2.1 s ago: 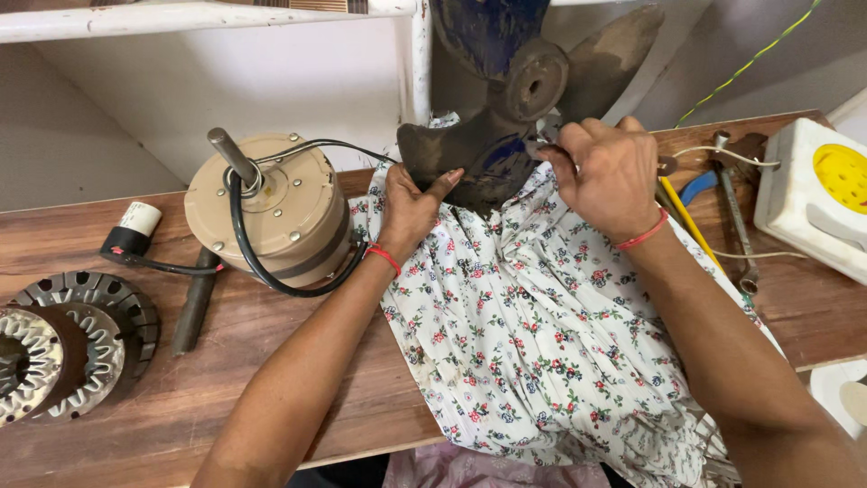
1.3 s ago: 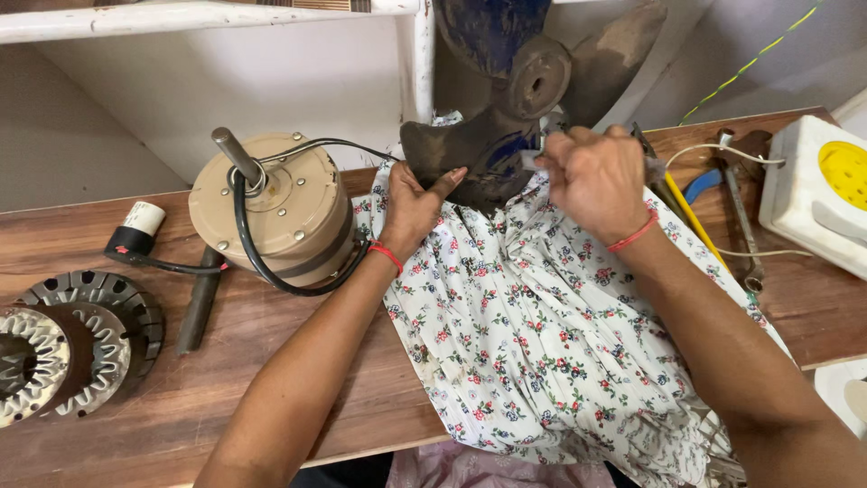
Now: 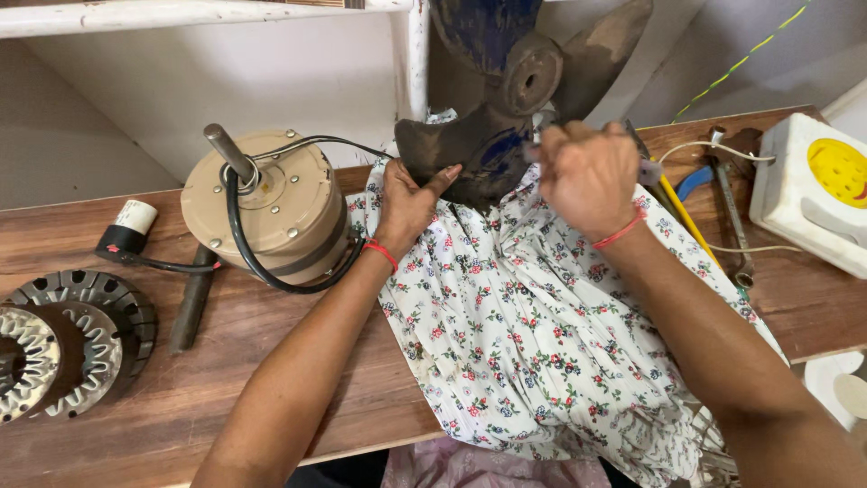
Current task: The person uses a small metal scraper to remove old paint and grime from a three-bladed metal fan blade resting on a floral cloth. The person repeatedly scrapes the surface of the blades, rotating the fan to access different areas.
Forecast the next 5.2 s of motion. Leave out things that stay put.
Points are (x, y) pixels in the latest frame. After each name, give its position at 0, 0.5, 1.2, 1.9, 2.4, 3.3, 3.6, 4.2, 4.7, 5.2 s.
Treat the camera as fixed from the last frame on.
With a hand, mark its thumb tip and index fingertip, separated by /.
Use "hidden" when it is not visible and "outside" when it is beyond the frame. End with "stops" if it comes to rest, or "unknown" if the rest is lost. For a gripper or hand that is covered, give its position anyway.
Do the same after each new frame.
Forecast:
grimy blue three-bladed fan: (522, 84) (526, 86) (526, 87) (526, 85) (524, 83) (522, 88) (525, 87) (545, 96) (543, 93) (492, 73)
small flat metal scraper: (542, 155) (523, 169) (542, 158) (548, 158) (556, 181) (544, 193) (544, 188) (547, 174) (563, 183) (562, 187)
left hand: (457, 173)/(450, 174) (458, 172)/(456, 172) (459, 173)/(453, 181) (460, 171)/(454, 183) (458, 168)/(456, 169) (456, 169)/(454, 171) (459, 169)/(456, 174) (465, 153)/(412, 84) (497, 142)/(486, 128) (494, 136)/(464, 143)
right hand: (536, 164)/(542, 161) (528, 169)/(536, 168) (536, 164)/(549, 164) (536, 170)/(547, 168) (520, 193)/(521, 186) (506, 206)/(505, 199) (504, 200)/(500, 195) (536, 185)/(552, 170) (551, 204)/(556, 187) (555, 205)/(558, 189)

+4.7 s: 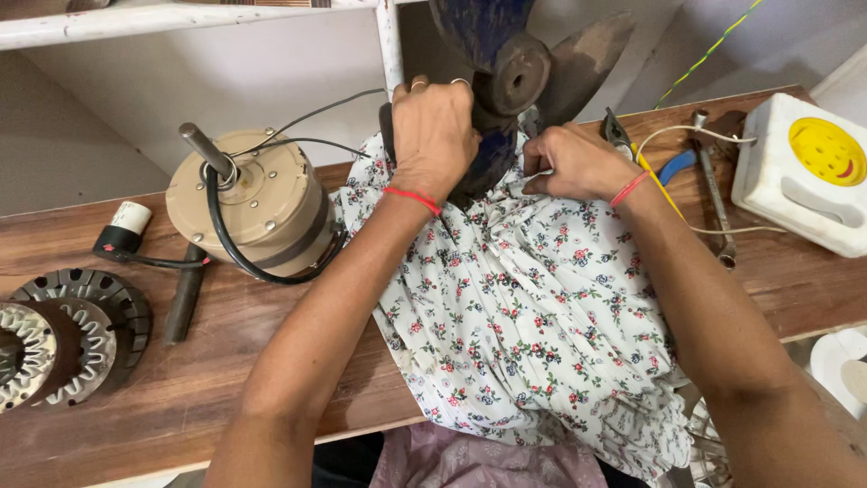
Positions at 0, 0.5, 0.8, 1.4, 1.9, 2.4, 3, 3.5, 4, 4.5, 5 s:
grimy blue three-bladed fan: (512, 81) (459, 63) (446, 72) (427, 70) stops
small flat metal scraper: (539, 172) (539, 176) (553, 166) (525, 167) (536, 163) (522, 158) (507, 159) (489, 176) (517, 158) (505, 160) (495, 165)
left hand: (470, 133)/(457, 119) (465, 127)/(436, 134) (451, 133)/(418, 137) (425, 179)/(400, 127) (430, 183)/(405, 133) (429, 189)/(398, 119) (429, 189)/(400, 112) stops
right hand: (528, 193)/(533, 176) (532, 194)/(535, 178) (556, 187)/(554, 163) (556, 189)/(531, 169) (559, 176)/(550, 162) (528, 166)/(545, 172) (522, 179)/(531, 169) (509, 188)/(518, 184) (520, 169)/(539, 170) (520, 177)/(524, 171) (504, 186)/(519, 183)

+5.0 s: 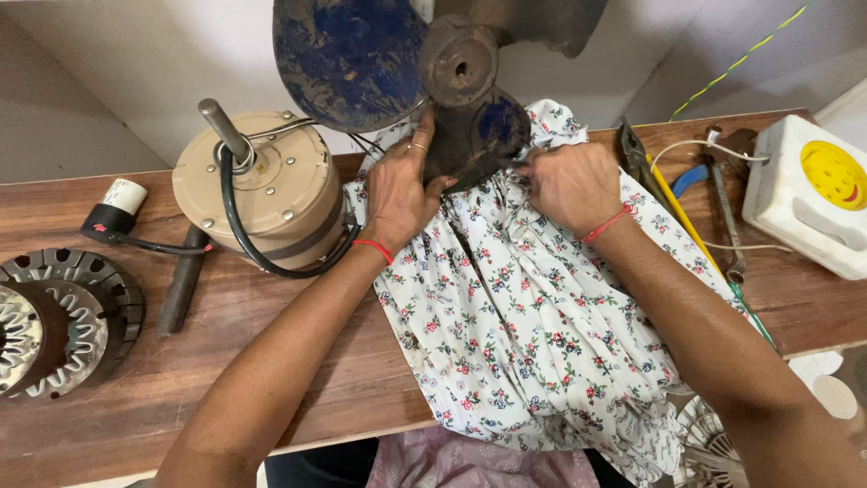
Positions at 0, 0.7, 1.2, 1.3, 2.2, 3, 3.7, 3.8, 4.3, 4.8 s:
grimy blue three-bladed fan: (458, 69) (456, 63) (455, 66) (456, 65) (453, 63) (454, 71) (449, 71) (448, 69) (456, 75) (440, 55)
small flat metal scraper: (518, 164) (553, 155) (534, 170) (539, 173) (555, 149) (526, 159) (513, 168) (493, 181) (531, 162) (545, 158)
left hand: (449, 183)/(425, 102) (448, 181)/(427, 101) (449, 183)/(427, 100) (449, 183)/(427, 100) (450, 181)/(424, 105) (435, 160)/(429, 146) (436, 156)/(426, 143) (437, 155)/(428, 144) (456, 154)/(441, 109) (465, 121)/(456, 103)
right hand: (525, 186)/(540, 183) (561, 166)/(575, 168) (548, 176)/(562, 180) (547, 178)/(561, 180) (557, 166)/(576, 160) (541, 190)/(549, 168) (524, 178)/(533, 174) (508, 182)/(520, 182) (537, 167)/(548, 165) (553, 163)/(561, 159)

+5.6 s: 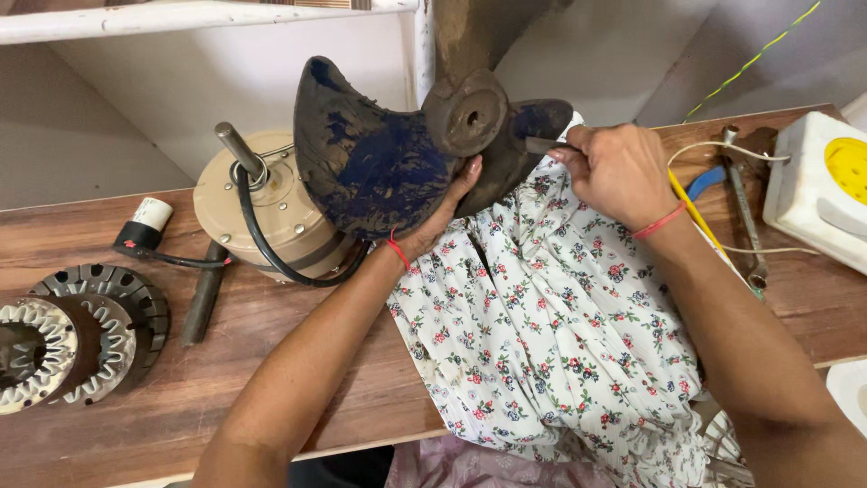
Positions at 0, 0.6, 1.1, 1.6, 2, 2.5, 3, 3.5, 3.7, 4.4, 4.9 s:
small flat metal scraper: (551, 146) (510, 175) (494, 198) (542, 138) (505, 168) (553, 141) (539, 140) (512, 180) (550, 150) (508, 190) (515, 176)
right hand: (558, 150)/(572, 148) (513, 178)/(539, 179) (496, 203)/(521, 201) (541, 144)/(570, 147) (501, 170)/(532, 173) (540, 147)/(567, 149) (529, 145)/(557, 147) (510, 185)/(541, 184) (544, 153)/(574, 158) (504, 193)/(536, 190) (512, 176)/(545, 176)

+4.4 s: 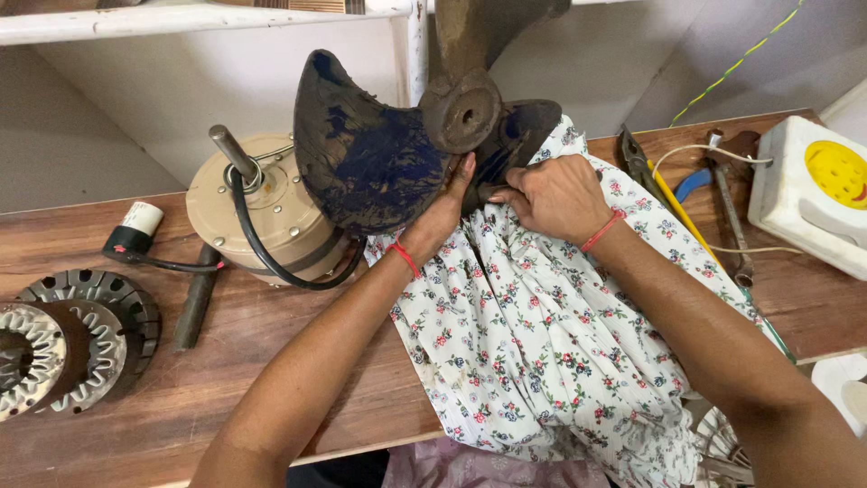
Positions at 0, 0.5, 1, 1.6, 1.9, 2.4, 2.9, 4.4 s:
grimy blue three-bladed fan: (458, 113) (455, 114) (461, 109) (460, 110) (461, 109) (468, 109) (464, 114) (424, 118)
small flat metal scraper: (500, 191) (506, 177) (491, 191) (494, 187) (496, 192) (551, 152) (546, 178) (557, 176)
left hand: (470, 165)/(467, 147) (466, 160)/(464, 136) (467, 159)/(470, 144) (469, 156)/(469, 139) (469, 157)/(466, 136) (482, 168)/(474, 143) (489, 176)/(482, 155) (480, 158)/(465, 178)
right hand: (496, 194)/(527, 190) (504, 177)/(536, 176) (485, 195)/(519, 194) (493, 193)/(526, 191) (491, 197)/(524, 195) (539, 161)/(568, 160) (518, 195)/(544, 183) (536, 202)/(547, 194)

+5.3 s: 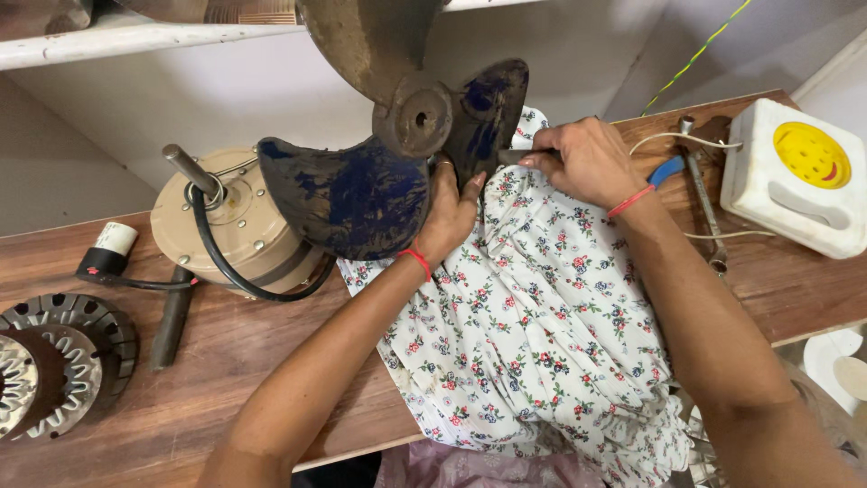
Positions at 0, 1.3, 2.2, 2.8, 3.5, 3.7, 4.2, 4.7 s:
small flat metal scraper: (526, 157) (504, 150) (483, 181) (480, 166) (474, 183) (473, 178) (472, 167) (467, 175)
left hand: (481, 174)/(461, 165) (475, 209)/(428, 155) (469, 220)/(439, 167) (468, 220)/(438, 161) (468, 221)/(440, 170) (466, 222)/(445, 170) (467, 220)/(440, 164) (465, 226)/(442, 172)
right hand: (525, 160)/(533, 154) (520, 155)/(520, 151) (499, 187)/(495, 182) (489, 165)/(500, 166) (489, 187)/(488, 181) (477, 199)/(479, 194) (487, 168)/(496, 166) (479, 181)/(484, 176)

